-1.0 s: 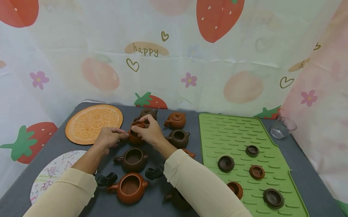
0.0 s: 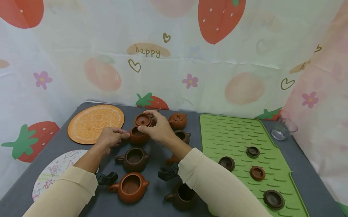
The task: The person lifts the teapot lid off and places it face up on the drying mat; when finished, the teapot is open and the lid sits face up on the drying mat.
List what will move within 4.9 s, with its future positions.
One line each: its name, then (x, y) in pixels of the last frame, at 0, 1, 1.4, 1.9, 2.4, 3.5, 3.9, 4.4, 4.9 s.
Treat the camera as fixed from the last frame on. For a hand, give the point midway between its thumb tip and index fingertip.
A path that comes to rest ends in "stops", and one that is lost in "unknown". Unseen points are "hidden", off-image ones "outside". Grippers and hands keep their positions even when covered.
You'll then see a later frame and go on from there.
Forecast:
red-brown clay teapot lid: (143, 121) (163, 120) (178, 119) (197, 119) (211, 120) (227, 133) (228, 139) (227, 142) (225, 142)
left hand: (131, 132) (132, 133) (132, 133) (131, 133) (132, 133) (132, 133) (132, 133) (132, 133) (132, 125)
right hand: (141, 118) (160, 119) (174, 118) (191, 118) (205, 119) (221, 131) (221, 136) (220, 139) (220, 139)

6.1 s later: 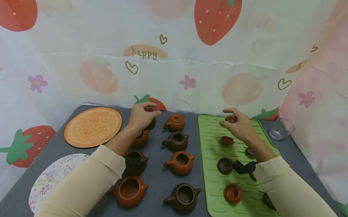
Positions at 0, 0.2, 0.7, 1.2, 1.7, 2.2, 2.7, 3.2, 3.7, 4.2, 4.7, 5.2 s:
small orange-brown clay teapot lid: (176, 119) (176, 119) (176, 119) (176, 119) (176, 119) (175, 118) (174, 117) (174, 116) (175, 113) (177, 110) (181, 107) (186, 103)
left hand: (158, 108) (162, 109) (166, 114) (168, 117) (168, 121) stops
right hand: (215, 115) (209, 113) (193, 111) (183, 112) (175, 114) (173, 115) (173, 116) (174, 115) (175, 113) (176, 107) (178, 106) (182, 104)

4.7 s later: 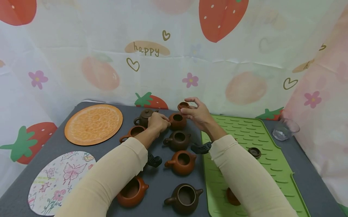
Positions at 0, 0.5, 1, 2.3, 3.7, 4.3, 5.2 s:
small orange-brown clay teapot lid: (183, 106) (189, 102) (202, 102) (239, 121) (249, 135) stops
left hand: (169, 122) (168, 122) (169, 122) (169, 121) (169, 122) (167, 110) (145, 103)
right hand: (180, 105) (185, 103) (197, 103) (231, 119) (241, 132) (244, 118) (220, 106)

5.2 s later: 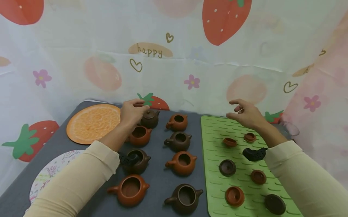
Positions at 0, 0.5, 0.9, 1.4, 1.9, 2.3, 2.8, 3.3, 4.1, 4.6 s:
left hand: (148, 104) (144, 110) (143, 115) stops
right hand: (222, 108) (203, 106) (191, 106) (176, 106) (162, 107) (153, 109) (148, 111) (146, 111) (150, 110) (147, 106)

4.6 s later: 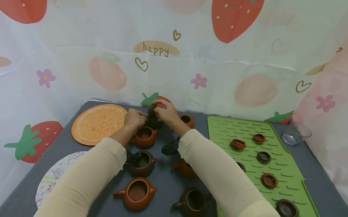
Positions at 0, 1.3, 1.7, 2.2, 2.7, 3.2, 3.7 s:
dark brown clay teapot lid: (153, 110) (170, 101) (177, 100) (190, 102) (206, 104) (215, 109) (222, 115)
right hand: (152, 106) (167, 103) (174, 102) (186, 103) (201, 105) (210, 109) (216, 115)

